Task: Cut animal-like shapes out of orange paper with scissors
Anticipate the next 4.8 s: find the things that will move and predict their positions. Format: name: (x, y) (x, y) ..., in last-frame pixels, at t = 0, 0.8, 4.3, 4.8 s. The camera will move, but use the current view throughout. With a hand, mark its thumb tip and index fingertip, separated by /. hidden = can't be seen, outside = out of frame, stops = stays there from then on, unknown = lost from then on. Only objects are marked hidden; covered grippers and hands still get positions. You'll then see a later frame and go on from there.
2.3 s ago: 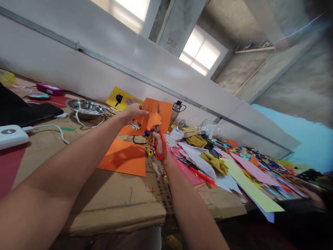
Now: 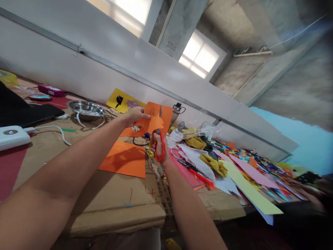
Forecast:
orange paper animal cutout: (156, 119) (156, 119) (154, 119) (150, 114)
left hand: (155, 119)/(154, 116) (155, 119)/(154, 116) (148, 121)/(146, 119) (145, 111)/(141, 109)

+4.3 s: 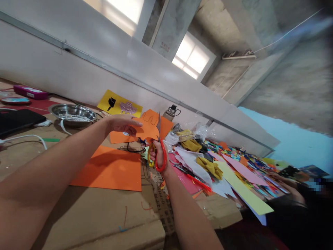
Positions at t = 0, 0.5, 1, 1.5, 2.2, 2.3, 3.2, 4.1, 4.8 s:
orange paper animal cutout: (149, 125) (145, 118) (149, 123) (146, 112) (147, 113) (148, 113) (150, 105) (147, 103) (152, 107)
left hand: (143, 127)/(141, 125) (139, 115)/(135, 113) (147, 119)/(143, 119) (144, 114)/(139, 113) (147, 110)/(143, 111) (149, 112)/(142, 111) (150, 111)/(148, 109) (143, 108)/(141, 106) (151, 114)/(147, 113)

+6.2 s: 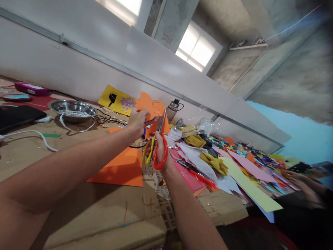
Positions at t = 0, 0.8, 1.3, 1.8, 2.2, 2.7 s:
orange paper animal cutout: (150, 106) (153, 109) (150, 107) (151, 111) (151, 114) (130, 91)
left hand: (151, 113)/(146, 110) (155, 115)/(149, 112) (152, 113)/(146, 111) (151, 117)/(145, 114) (148, 118)/(143, 116) (132, 95)/(127, 95)
right hand: (155, 128)/(151, 137) (162, 128)/(154, 136) stops

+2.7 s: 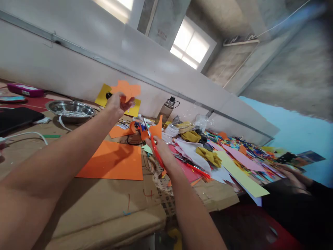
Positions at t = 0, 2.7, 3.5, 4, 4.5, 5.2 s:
orange paper animal cutout: (126, 90) (117, 116) (125, 123) (125, 122) (117, 119) (109, 118)
scissors with red and yellow handles: hidden (136, 178) (136, 178) (136, 178) (136, 178) (132, 168)
left hand: (129, 95)/(124, 94) (110, 117)/(112, 117) (122, 126)/(114, 126) (128, 129)/(123, 130) (121, 124)/(114, 127) (112, 123)/(107, 128)

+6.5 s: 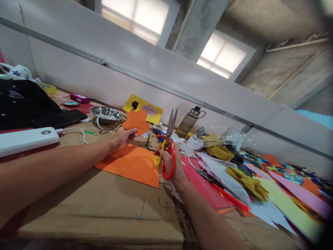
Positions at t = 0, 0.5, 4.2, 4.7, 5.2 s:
orange paper animal cutout: (136, 122) (140, 117) (159, 104) stops
left hand: (139, 129)/(135, 131) (143, 126)/(140, 125) (162, 115)/(159, 114) (164, 116)/(160, 115) (164, 115)/(160, 116)

